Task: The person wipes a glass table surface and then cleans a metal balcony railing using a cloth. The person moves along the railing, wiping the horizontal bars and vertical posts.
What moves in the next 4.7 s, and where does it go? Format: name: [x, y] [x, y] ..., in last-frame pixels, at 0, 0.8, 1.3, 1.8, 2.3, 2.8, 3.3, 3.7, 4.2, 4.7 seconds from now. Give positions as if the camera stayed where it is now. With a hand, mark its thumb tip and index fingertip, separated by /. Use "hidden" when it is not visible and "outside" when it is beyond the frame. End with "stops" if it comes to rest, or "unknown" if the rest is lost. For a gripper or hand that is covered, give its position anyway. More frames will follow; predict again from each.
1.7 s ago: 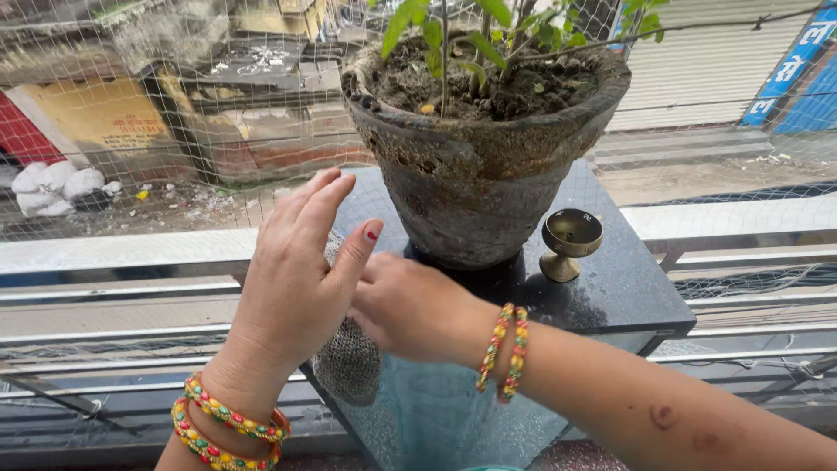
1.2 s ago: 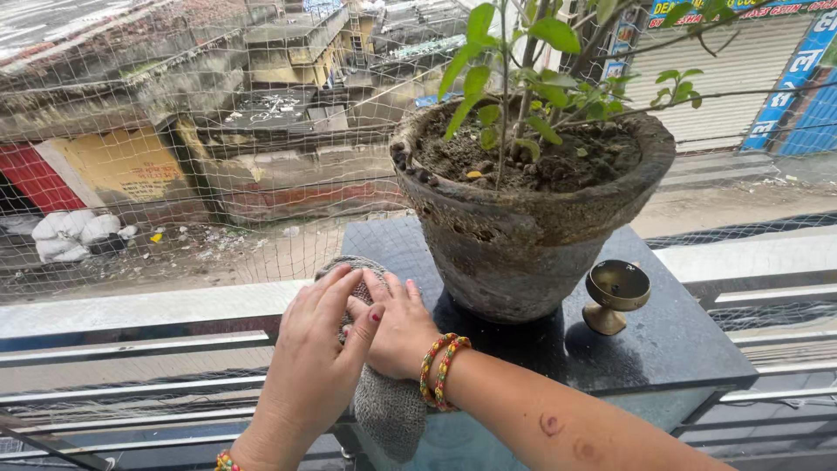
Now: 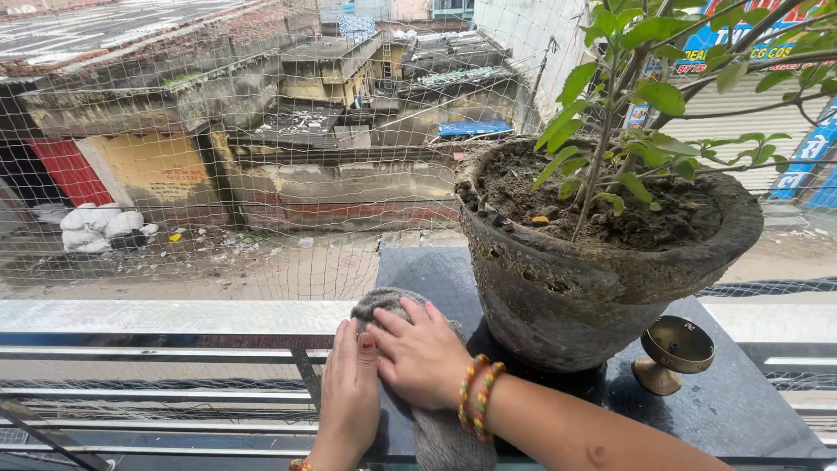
grey knitted cloth: [425, 379] [413, 350] [455, 407] [460, 401] [510, 404] [561, 394] outside [736, 412] [637, 327] [703, 348]
brass oil lamp: [672, 353] [672, 353] [672, 353] [672, 353] [672, 353] [690, 335] [727, 348] [661, 387] [641, 380] [679, 361]
left hand: [365, 342]/[350, 321] [393, 347]/[366, 327] [395, 357]/[372, 327] [412, 362]/[382, 335] [650, 402]/[651, 377] [692, 361]/[675, 356] [692, 376]/[694, 372] [624, 409]/[630, 408] [606, 400]/[608, 393] [642, 383]/[650, 379]
right hand: [379, 360]/[374, 324] [424, 297]/[437, 280] [421, 396]/[417, 357] [457, 439]/[442, 395] [539, 454]/[510, 416] [595, 445]/[574, 416] [696, 384]/[664, 356] [617, 315]/[614, 310] [626, 262]/[633, 245] [695, 298]/[697, 290]

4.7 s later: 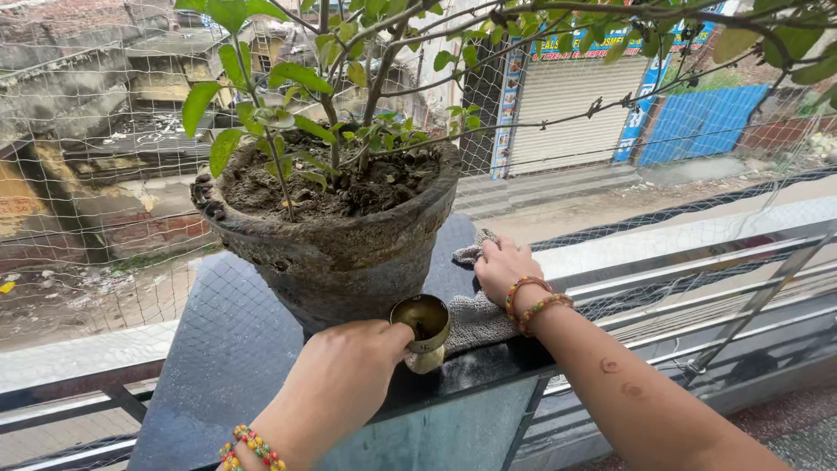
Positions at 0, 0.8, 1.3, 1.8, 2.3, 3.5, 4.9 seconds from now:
grey knitted cloth: [477, 311] [464, 457] outside [243, 382] [237, 386] outside [279, 468]
brass oil lamp: [421, 331] [455, 305] [443, 313] [428, 328] [414, 336] [416, 342] [416, 342]
left hand: [384, 359]/[392, 353] [429, 332]/[433, 327] [421, 347]/[416, 330] [406, 352]/[404, 337] [381, 355]/[386, 338] [222, 345]/[228, 331] [160, 283]/[141, 280]
right hand: [484, 267]/[489, 260] [423, 396]/[419, 382] outside/[306, 445] [243, 434]/[219, 406] [221, 437]/[198, 407] [178, 442]/[173, 416] [226, 470]/[205, 444]

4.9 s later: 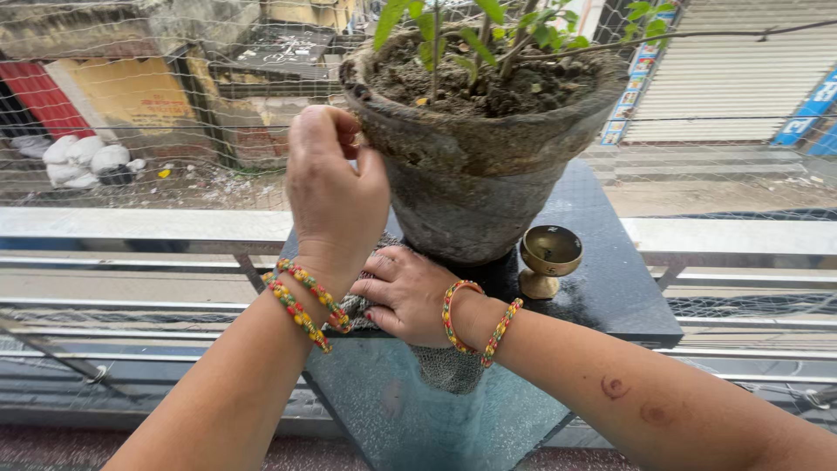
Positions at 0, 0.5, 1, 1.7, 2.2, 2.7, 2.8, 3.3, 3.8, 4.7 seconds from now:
grey knitted cloth: [412, 327] [469, 342] [516, 319] [524, 352] [624, 314] [633, 302] [626, 295] [568, 284] [589, 324] [400, 277]
brass oil lamp: [548, 259] [548, 259] [548, 259] [595, 231] [637, 181] [621, 177] [606, 180] [567, 185] [611, 176] [571, 228]
left hand: [359, 141]/[349, 133] [465, 132]/[468, 108] [517, 143]/[536, 127] [596, 260]/[582, 242] [614, 204]/[619, 199] [593, 193]/[601, 186] [583, 195]/[589, 188] [542, 200]/[547, 198] [580, 196]/[587, 186] [566, 256]/[555, 242]
right hand: [373, 316]/[357, 293] [462, 339]/[433, 321] [559, 348]/[529, 345] [549, 350]/[529, 343] [626, 296]/[601, 270] [563, 225]/[561, 217] [560, 217]/[557, 194] [502, 199]/[503, 192] [531, 239]/[530, 230] [430, 320]/[406, 296]

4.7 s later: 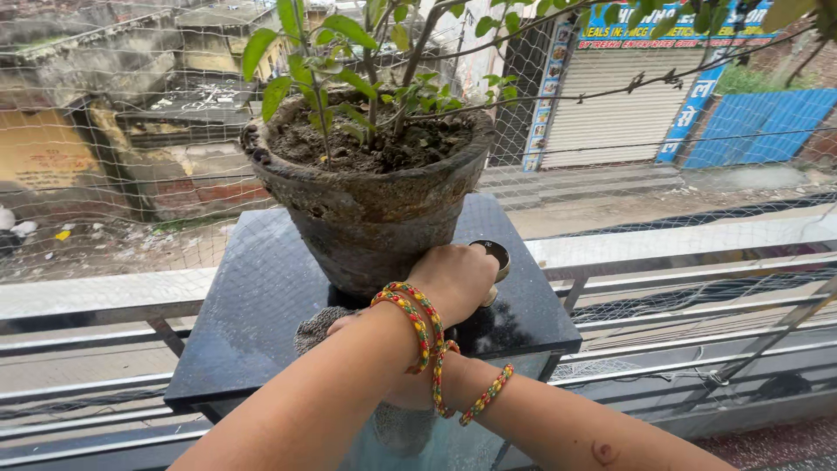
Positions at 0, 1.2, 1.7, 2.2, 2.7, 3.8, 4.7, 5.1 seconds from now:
grey knitted cloth: [327, 334] [279, 357] [275, 339] [278, 374] [285, 347] [276, 338] [237, 348] [233, 288]
brass oil lamp: [489, 267] [421, 285] [421, 285] [421, 285] [421, 285] [421, 285] [421, 285] hidden
left hand: [486, 294]/[476, 281] [202, 299]/[192, 295] [180, 288]/[182, 293] [206, 292]/[209, 287] [237, 289]/[233, 286] [227, 308]/[233, 296] [149, 287]/[163, 286] [109, 288]/[123, 289]
right hand: [361, 375]/[335, 353] [246, 284]/[271, 260] [228, 275]/[234, 253] [223, 356]/[195, 330] [302, 351]/[280, 295] [232, 358]/[240, 301] [217, 310]/[200, 276] [244, 311]/[232, 280]

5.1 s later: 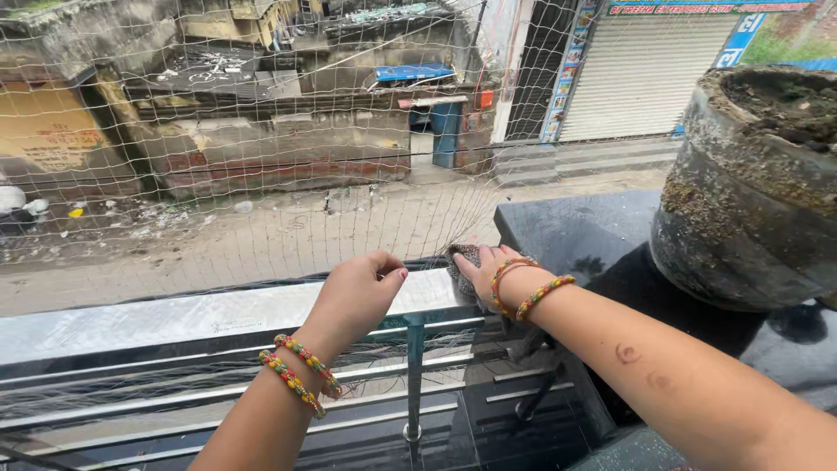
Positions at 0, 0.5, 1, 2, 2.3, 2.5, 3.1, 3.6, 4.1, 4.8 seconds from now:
grey knitted cloth: [467, 268] [389, 324] [304, 317] [261, 280] [197, 281] [153, 297] [76, 325] [88, 299] [83, 289] [163, 365]
left hand: [402, 272]/[400, 272] [357, 278]/[357, 277] [262, 299]/[263, 297] [192, 309]/[193, 311] [139, 326]/[141, 325] [105, 334]/[107, 334] [87, 334]/[90, 335] [62, 330]/[67, 330] [48, 330]/[53, 327] [41, 295]/[51, 292]
right hand: [491, 292]/[459, 258] [405, 354]/[361, 307] [328, 363]/[284, 304] [277, 310]/[231, 268] [210, 311]/[169, 273] [171, 322]/[130, 295] [100, 366]/[86, 344] [119, 335]/[88, 315] [101, 326]/[69, 295] [81, 350]/[72, 315]

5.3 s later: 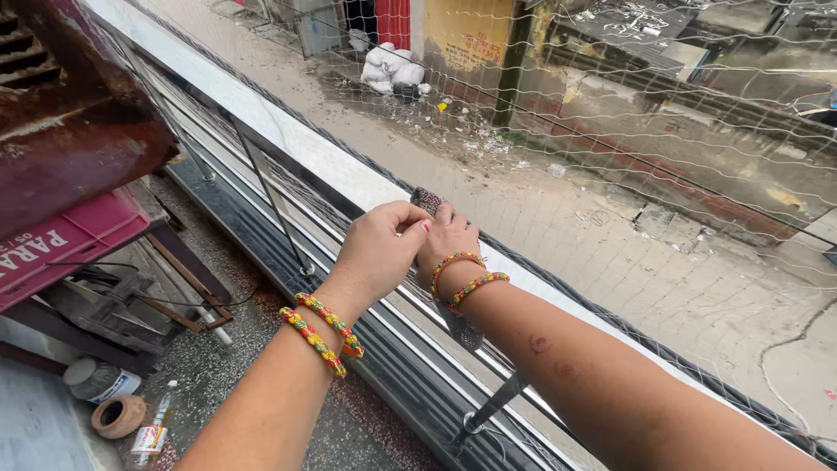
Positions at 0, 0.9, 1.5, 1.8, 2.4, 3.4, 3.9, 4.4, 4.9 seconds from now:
grey knitted cloth: [429, 209] [321, 149] [291, 124] [283, 121] hidden [252, 81] [313, 58] [405, 24] outside
left hand: [424, 225]/[424, 222] [260, 154]/[267, 156] [256, 124]/[263, 125] [271, 125]/[277, 121] [233, 104]/[245, 94] [328, 146]/[318, 146] [336, 70]/[322, 63] [356, 52]/[341, 51] [365, 52]/[350, 49]
right hand: [430, 267]/[432, 227] [320, 198]/[314, 157] [286, 166]/[296, 145] [276, 152]/[275, 126] [235, 116]/[232, 98] outside unknown

